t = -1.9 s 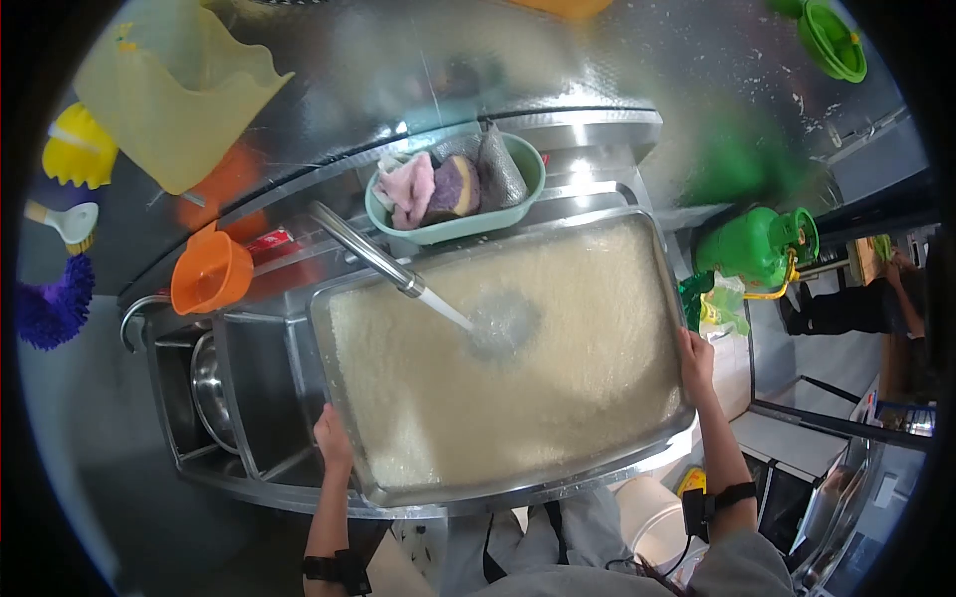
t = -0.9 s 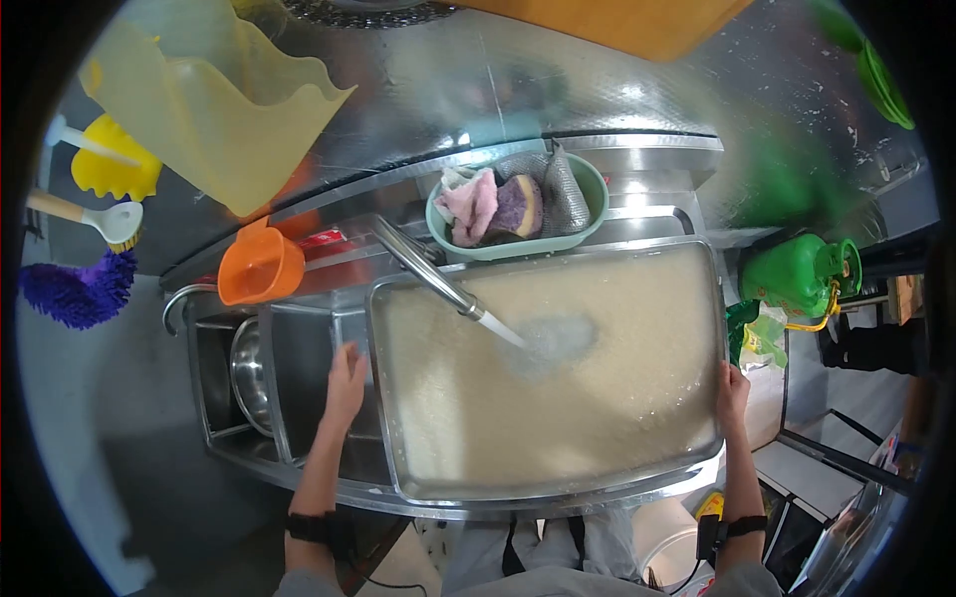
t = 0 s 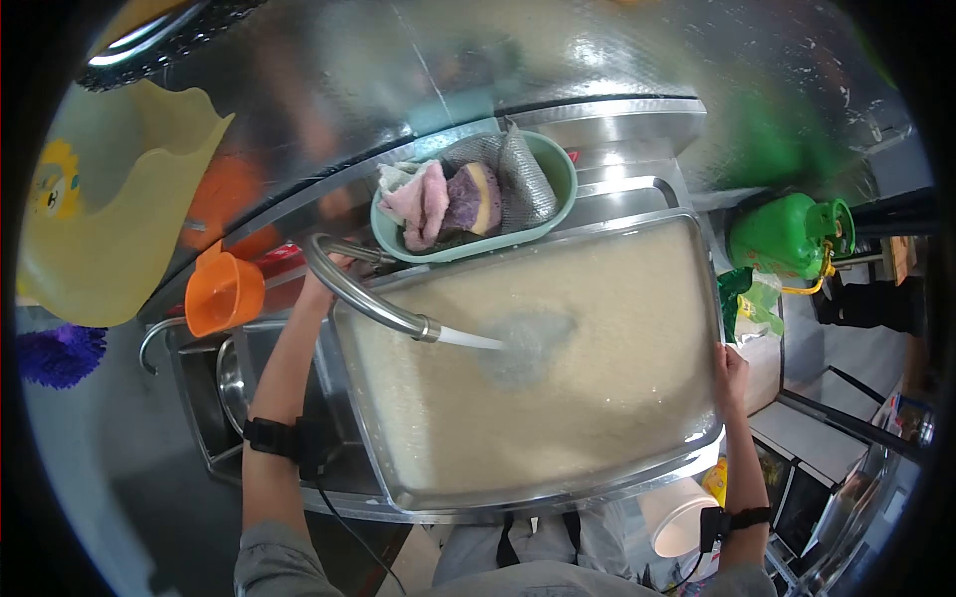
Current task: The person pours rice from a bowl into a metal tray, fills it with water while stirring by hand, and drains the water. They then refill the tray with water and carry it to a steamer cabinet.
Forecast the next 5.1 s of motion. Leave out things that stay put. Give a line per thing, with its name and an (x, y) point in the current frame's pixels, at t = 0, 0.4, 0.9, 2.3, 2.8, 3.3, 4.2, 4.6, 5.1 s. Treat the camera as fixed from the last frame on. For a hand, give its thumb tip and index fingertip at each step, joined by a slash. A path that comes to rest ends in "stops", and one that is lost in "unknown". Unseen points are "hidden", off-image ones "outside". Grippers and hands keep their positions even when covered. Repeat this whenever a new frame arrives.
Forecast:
rectangular metal tray of rice: (532, 364) (535, 362) (549, 364) (533, 364) (534, 365) (539, 364) (533, 365) (530, 375) (534, 407)
chrome faucet handle: (335, 263) (335, 260) (335, 257) (340, 260) (340, 260) (340, 259) (355, 276) stops
left hand: (351, 247)/(353, 241) (344, 250)/(349, 245) (338, 243)/(341, 238) (347, 246)/(354, 245) (344, 245)/(352, 246) (343, 246)/(347, 243) (330, 288)/(336, 272) (352, 405)/(366, 410) (349, 447)/(368, 451)

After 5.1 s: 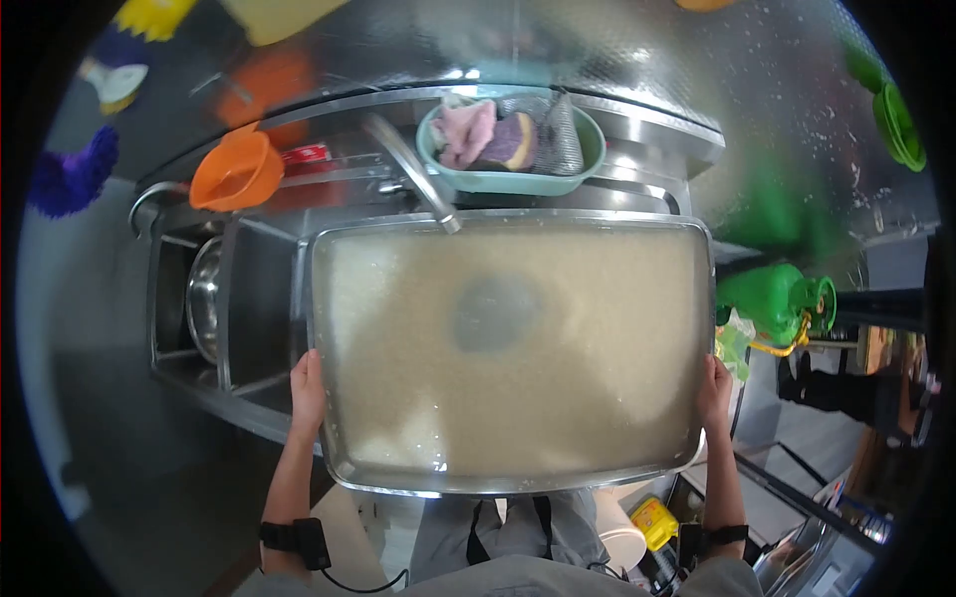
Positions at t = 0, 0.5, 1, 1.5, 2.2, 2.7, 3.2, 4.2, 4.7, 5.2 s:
rectangular metal tray of rice: (512, 351) (456, 475) (448, 572) outside outside outside outside outside outside outside
left hand: (314, 351)/(330, 362) (317, 521)/(330, 515) outside outside outside outside outside outside outside outside
right hand: (710, 356)/(702, 374) (700, 367)/(693, 369) (648, 432)/(656, 428) (441, 561)/(461, 553) outside outside outside outside outside outside

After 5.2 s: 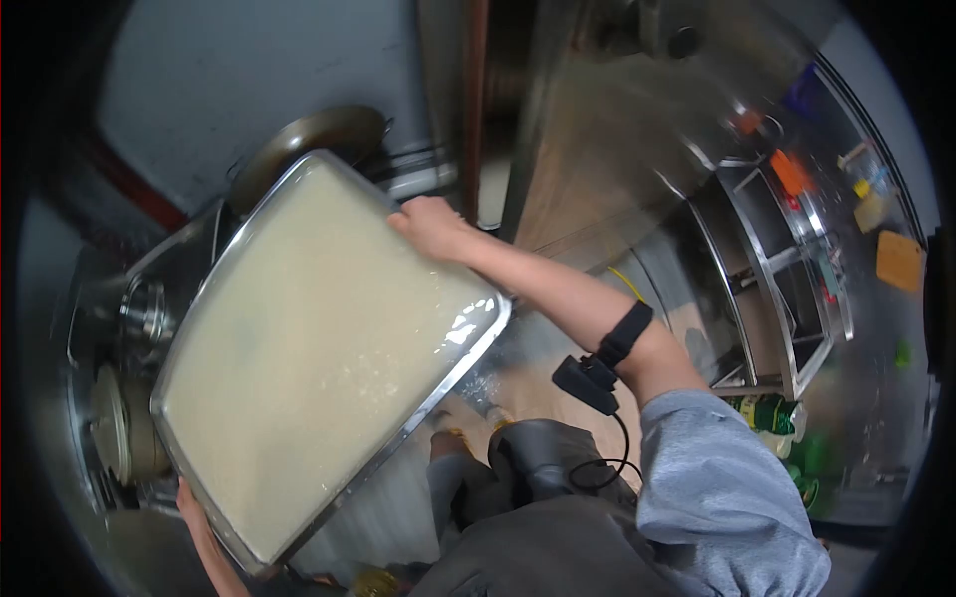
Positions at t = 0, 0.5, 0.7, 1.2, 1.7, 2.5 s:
rectangular metal tray of rice: (317, 355) (300, 308) (304, 300) (305, 313) (340, 334) (573, 367)
left hand: (182, 476)/(191, 471) (174, 385)/(185, 385) (178, 372)/(189, 373) (161, 375)/(174, 374) (176, 388)/(191, 390) (389, 374)/(395, 390)
right hand: (393, 220)/(408, 226) (371, 218)/(387, 229) (374, 214)/(389, 226) (393, 222)/(413, 234) (508, 258)/(517, 270) (714, 341)/(714, 353)

